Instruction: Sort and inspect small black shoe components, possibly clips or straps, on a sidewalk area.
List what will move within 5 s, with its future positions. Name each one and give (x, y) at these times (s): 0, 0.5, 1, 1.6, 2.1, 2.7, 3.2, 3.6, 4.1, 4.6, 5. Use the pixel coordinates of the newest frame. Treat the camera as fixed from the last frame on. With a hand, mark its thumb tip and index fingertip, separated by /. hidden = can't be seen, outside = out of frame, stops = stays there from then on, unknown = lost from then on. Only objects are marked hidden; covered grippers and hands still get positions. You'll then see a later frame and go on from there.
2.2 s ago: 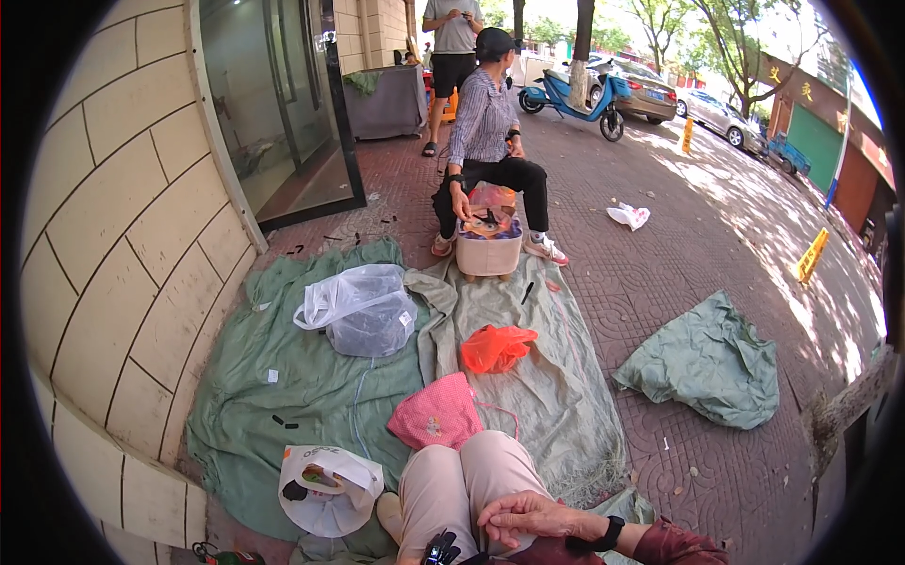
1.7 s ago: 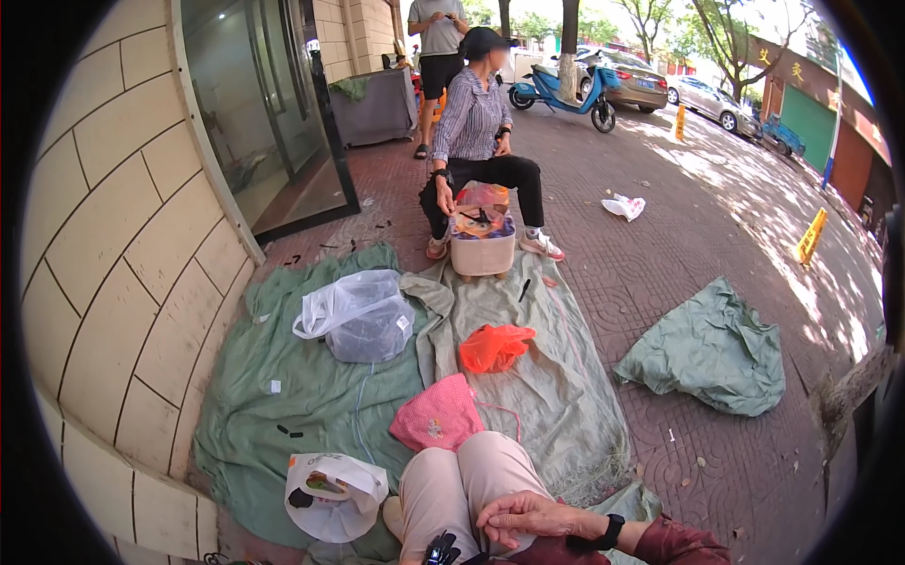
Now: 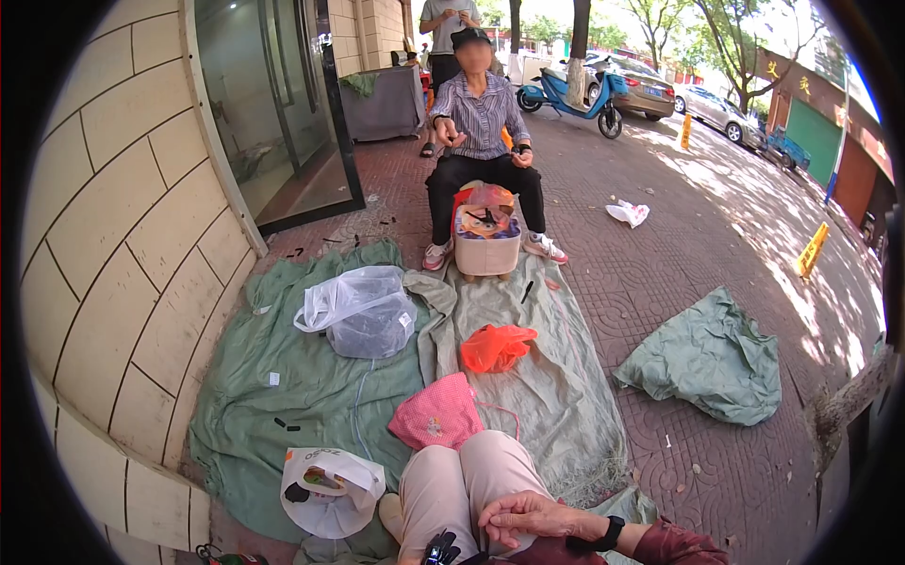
bunch of black buckled shoe straps: hidden (442, 557) (473, 500) (472, 501) (483, 507) (488, 510) (493, 513) (500, 507) (514, 441) (480, 418) (473, 420)
right hand: (497, 521)/(481, 527) (496, 528)/(480, 533) (506, 517)/(492, 511) (509, 500)/(508, 502) (504, 501)/(500, 501) (504, 510)/(501, 505) (498, 513)/(490, 494) (507, 501)/(506, 497) (545, 407)/(533, 390) (552, 375)/(558, 360) (549, 381)/(549, 367)

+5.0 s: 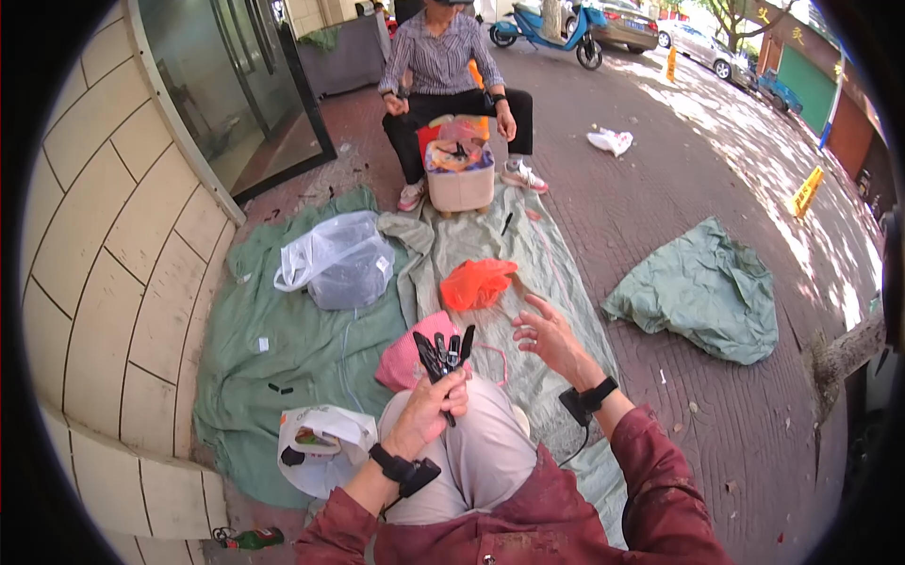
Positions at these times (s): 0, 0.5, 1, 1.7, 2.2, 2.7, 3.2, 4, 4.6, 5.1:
bunch of black buckled shoe straps: (444, 360) (455, 365) (498, 368) (507, 369) (501, 370) (522, 347) (531, 312) (522, 282) (503, 343) (488, 364)
left hand: (460, 371)/(468, 378) (477, 381)/(481, 389) (506, 409)/(496, 391) (510, 423)/(500, 405) (506, 411)/(491, 382) (473, 464)/(472, 461) (450, 493)/(457, 506) (434, 498)/(444, 505) (414, 395)/(427, 397) (479, 387)/(485, 374)
right hand: (525, 313)/(526, 298) (478, 395)/(473, 378) (487, 389)/(477, 391) (487, 392)/(482, 392) (479, 395)/(474, 401) (515, 352)/(507, 366) (523, 325)/(515, 328) (511, 303)/(505, 299) (502, 370)/(491, 372) (491, 394)/(478, 397)

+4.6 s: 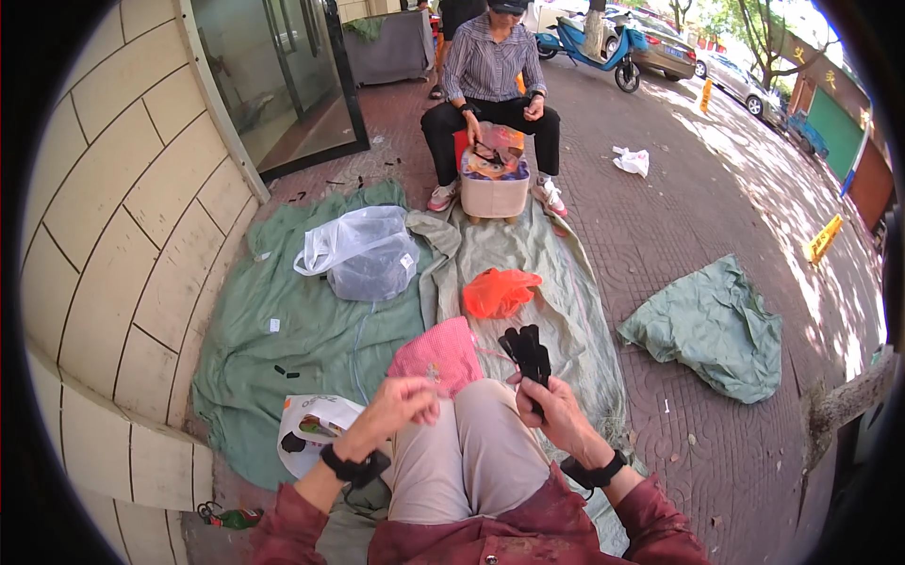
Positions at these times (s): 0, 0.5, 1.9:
bunch of black buckled shoe straps: (529, 357) (513, 377) (499, 404)
left hand: (434, 398)/(446, 402) (503, 398)/(508, 385) (517, 422)/(521, 412)
right hand: (525, 384)/(513, 384) (513, 405)/(500, 408) (500, 437)/(493, 447)

